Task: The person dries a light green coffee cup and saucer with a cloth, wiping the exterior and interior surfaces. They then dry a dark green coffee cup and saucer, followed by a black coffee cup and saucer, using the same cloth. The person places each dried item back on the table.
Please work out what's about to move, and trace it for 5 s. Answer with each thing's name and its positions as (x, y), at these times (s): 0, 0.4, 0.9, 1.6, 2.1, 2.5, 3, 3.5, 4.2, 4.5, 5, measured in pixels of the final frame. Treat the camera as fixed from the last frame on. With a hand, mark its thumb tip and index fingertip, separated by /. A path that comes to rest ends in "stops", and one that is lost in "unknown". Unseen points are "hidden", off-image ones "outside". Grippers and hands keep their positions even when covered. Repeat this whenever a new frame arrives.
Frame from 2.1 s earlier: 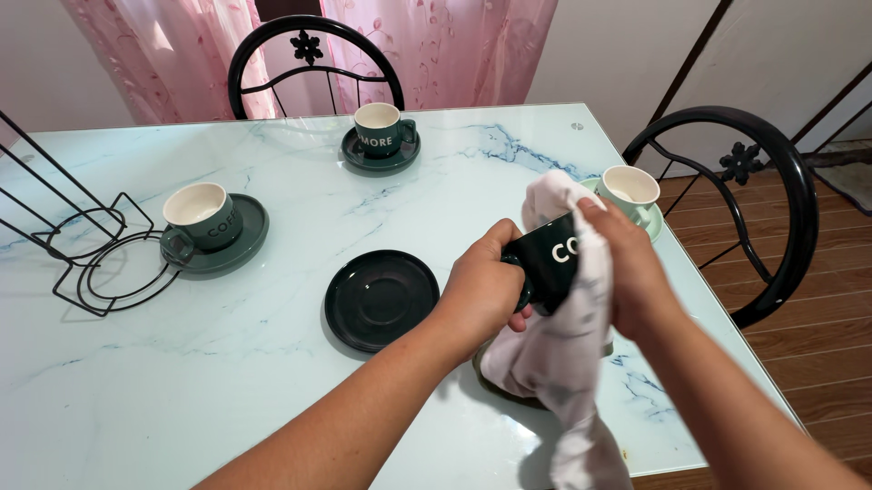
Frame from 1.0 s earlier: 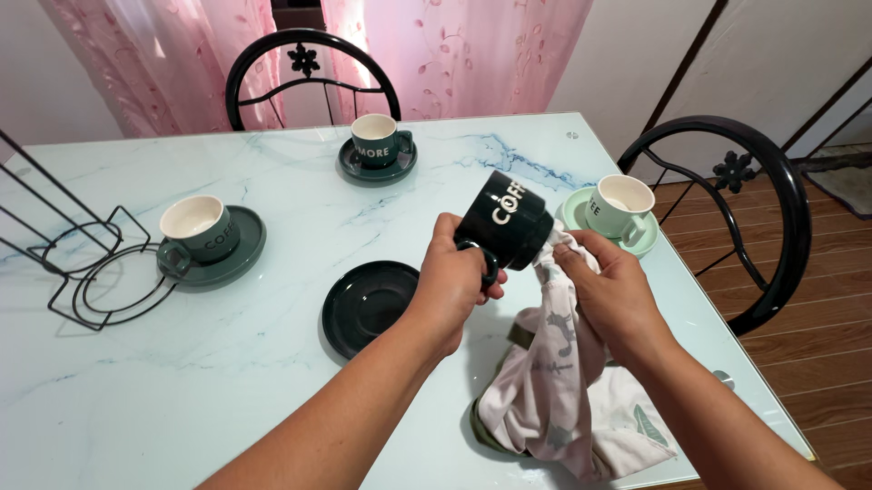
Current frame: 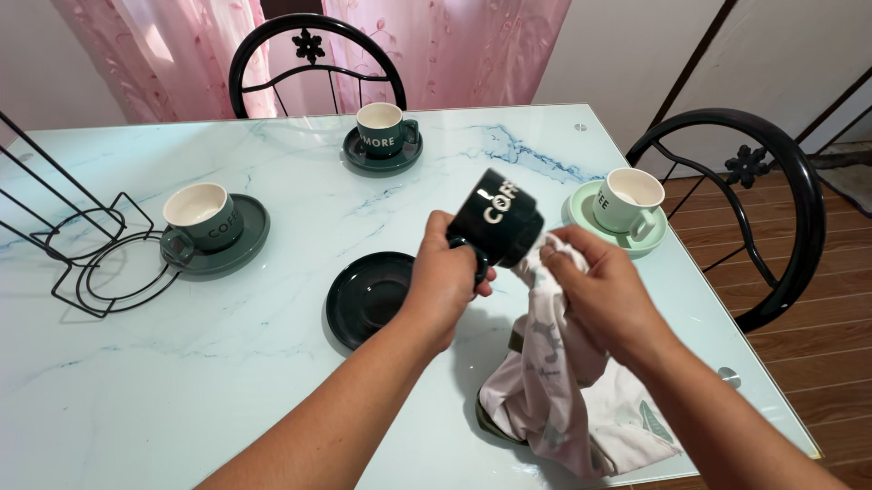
black coffee cup: (495, 220) (485, 231) (479, 250) (489, 280) (477, 299) (538, 261) (466, 260) (373, 278) (386, 286) stops
white and green patterned cloth: (556, 374) (554, 375) (553, 372) (530, 357) (535, 361) (566, 351) (582, 338) (560, 367) (516, 451) (526, 406) (527, 371)
left hand: (467, 260)/(474, 232) (461, 270)/(465, 242) (459, 289)/(459, 260) (481, 303)/(492, 283) (477, 304)/(488, 276) (497, 300)/(510, 267) (428, 289)/(442, 261) (333, 317)/(355, 289) (340, 317)/(369, 289) (349, 311)/(373, 289) (343, 317)/(374, 293)
right hand: (547, 251)/(535, 250) (536, 263)/(526, 261) (539, 257)/(530, 255) (518, 237)/(512, 215) (491, 275)/(489, 233) (576, 216)/(548, 232) (612, 214)/(583, 226) (508, 330)/(518, 299) (468, 410)/(451, 370) (480, 370)/(467, 327) (468, 298)/(466, 268)

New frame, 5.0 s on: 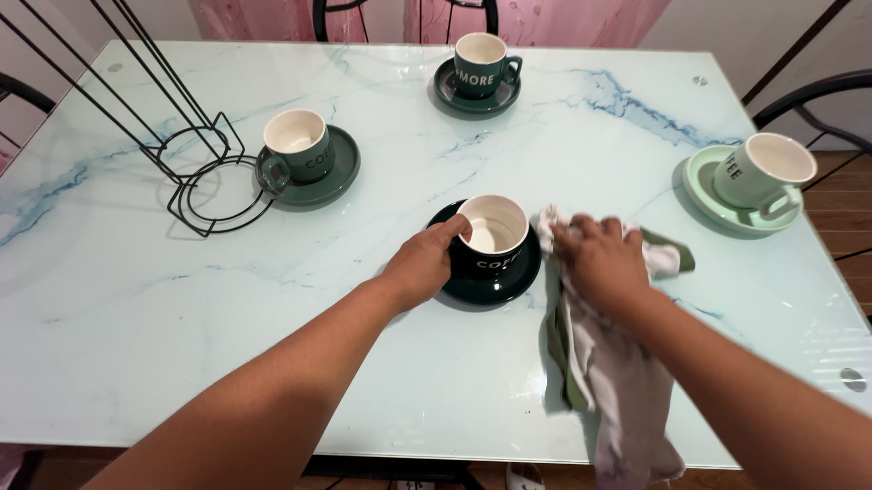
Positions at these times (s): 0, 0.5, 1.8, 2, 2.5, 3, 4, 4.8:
black coffee cup: (490, 235) (486, 239) (470, 232) stops
white and green patterned cloth: (613, 340) (633, 333) (669, 316) (674, 319) (695, 286) (644, 279) (609, 301) (610, 293)
left hand: (434, 264)/(468, 242) (440, 263)/(462, 209) (654, 238)/(637, 244) (673, 213)/(657, 237) (739, 278)/(682, 259) (653, 274)/(614, 254) (458, 283)/(425, 285) (430, 282)/(421, 263)
right hand: (555, 259)/(554, 227) (637, 244)/(650, 236) (715, 245)/(696, 256) (659, 295)/(679, 217) (762, 220)/(724, 221) (665, 258)/(670, 224) (581, 344)/(589, 263) (591, 338)/(589, 273)

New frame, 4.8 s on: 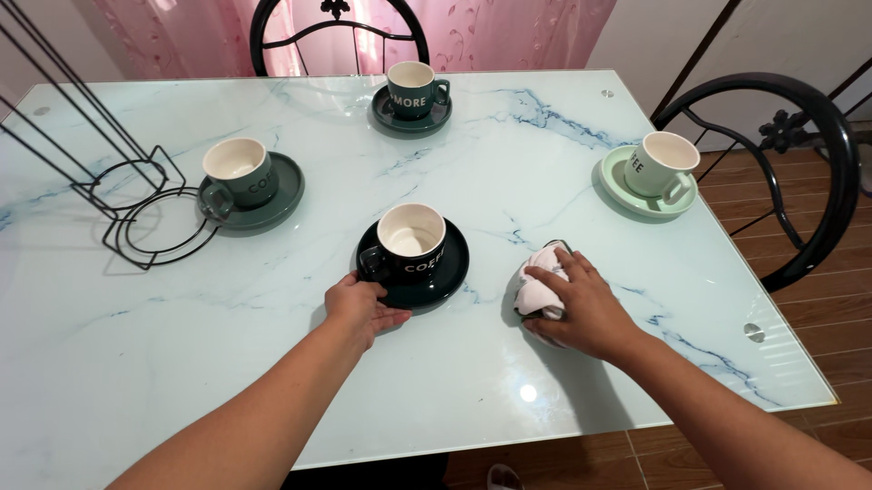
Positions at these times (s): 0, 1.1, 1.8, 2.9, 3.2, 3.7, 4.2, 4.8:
black coffee cup: (411, 242) (407, 204) (408, 197) (443, 248) (439, 261) (442, 265) (443, 262) (444, 257)
black saucer: (413, 263) (391, 236) (386, 228) (424, 269) (426, 279) (431, 283) (438, 277) (448, 276)
white and green patterned cloth: (544, 286) (365, 388) (536, 237) (662, 319) (634, 290) (540, 251) (558, 228) (850, 389)
left hand: (378, 291)/(370, 275) (362, 256)/(363, 235) (360, 250)/(363, 228) (393, 288)/(390, 260) (393, 300)/(394, 275) (397, 306)/(395, 281) (399, 302)/(382, 276) (348, 221)/(318, 235)
right hand: (530, 329)/(524, 270) (390, 439)/(342, 390) (522, 262)/(552, 216) (638, 339)/(681, 299) (612, 317)/(647, 266) (534, 280)/(547, 228) (544, 245)/(572, 205) (771, 323)/(817, 314)

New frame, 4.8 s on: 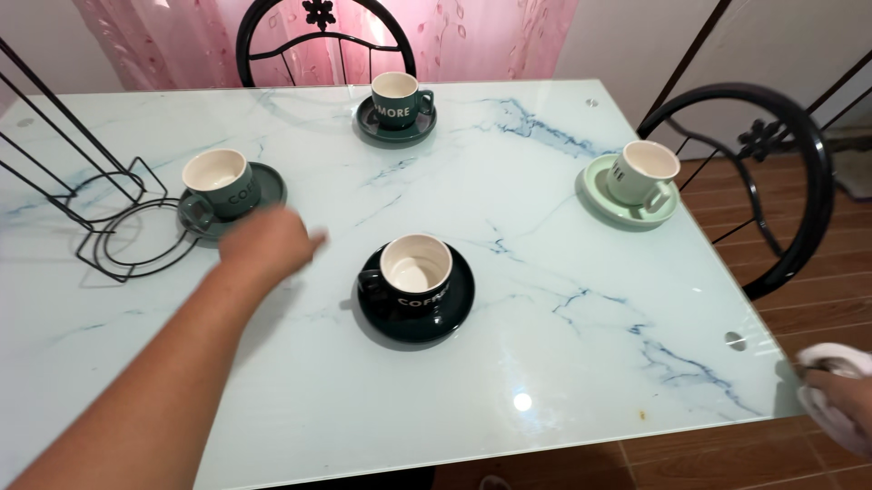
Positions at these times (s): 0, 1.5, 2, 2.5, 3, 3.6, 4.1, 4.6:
black coffee cup: (416, 275) (416, 275) (416, 275) (416, 275) (416, 275) (414, 271) (420, 257) (463, 174)
white and green patterned cloth: (834, 388) (555, 263) (570, 252) (530, 255) (548, 280) (537, 303) (551, 273) (505, 86)
left hand: (324, 239)/(294, 254) (541, 232)/(554, 237) (572, 205)/(540, 211) (528, 209)/(498, 225) (520, 208)/(527, 233) (368, 283)/(376, 275) (380, 261)/(381, 273) (442, 179)/(454, 206)
right hand: (753, 324)/(798, 313) (607, 210)/(579, 209) (605, 191)/(596, 198) (570, 199)/(600, 176) (536, 238)/(527, 227) (528, 261)/(536, 253) (546, 227)/(555, 218) (483, 104)/(532, 22)

